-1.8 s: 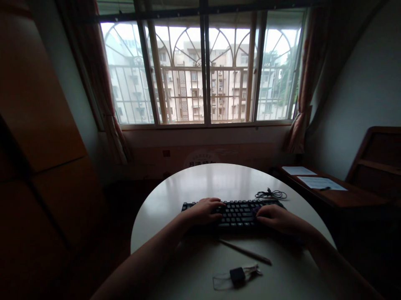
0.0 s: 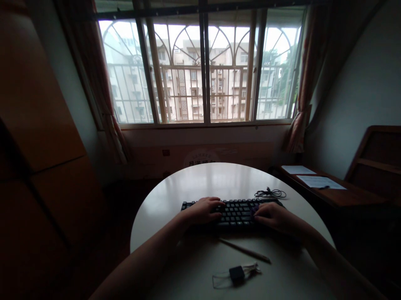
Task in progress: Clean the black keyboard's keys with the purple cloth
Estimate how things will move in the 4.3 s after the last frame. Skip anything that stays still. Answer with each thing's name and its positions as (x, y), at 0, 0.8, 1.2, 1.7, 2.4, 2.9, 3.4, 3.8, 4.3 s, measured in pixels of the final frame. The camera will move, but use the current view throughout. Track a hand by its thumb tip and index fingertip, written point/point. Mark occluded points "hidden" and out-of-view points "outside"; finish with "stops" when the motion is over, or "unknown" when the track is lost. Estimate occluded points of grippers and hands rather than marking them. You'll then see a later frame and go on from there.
purple cloth: (255, 209) (263, 204) (289, 190) (267, 209) (264, 209) (260, 209) (264, 207) (263, 206) (308, 207)
right hand: (256, 220)/(253, 222) (266, 201)/(262, 202) (300, 186)/(296, 183) (268, 219)/(262, 217) (268, 221)/(261, 219) (261, 217)/(255, 217) (266, 216)/(260, 213) (268, 213)/(263, 212) (323, 199)/(316, 199)

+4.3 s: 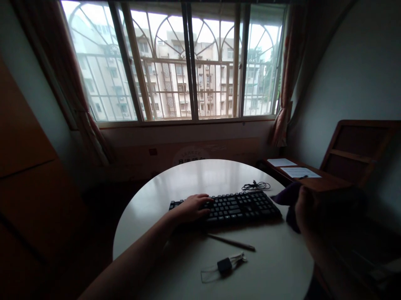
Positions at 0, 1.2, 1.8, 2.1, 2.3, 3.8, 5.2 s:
purple cloth: (288, 197) (256, 203) (257, 204) (275, 196) (278, 198) (270, 205) (273, 203)
right hand: (301, 189)/(295, 190) (262, 206)/(259, 207) (262, 206)/(260, 208) (280, 191)/(277, 191) (279, 192)/(277, 191) (269, 200)/(264, 198) (270, 205)/(266, 198)

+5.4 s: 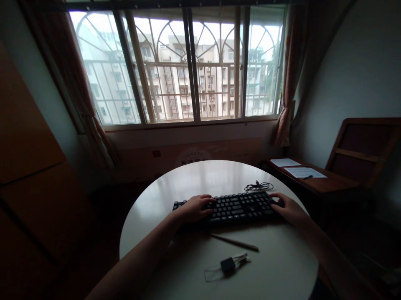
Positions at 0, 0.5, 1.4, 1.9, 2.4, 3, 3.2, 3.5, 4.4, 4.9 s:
purple cloth: (276, 203) (276, 202) (276, 203) (279, 204) (284, 206) (281, 205) (278, 203) stops
right hand: (272, 205)/(269, 197) (274, 205)/(268, 196) (271, 204)/(268, 197) (275, 204)/(268, 197) (283, 214)/(268, 196) (278, 209)/(268, 196) (274, 205)/(267, 197) (273, 204)/(267, 197) (276, 206)/(267, 197) (274, 203)/(268, 197)

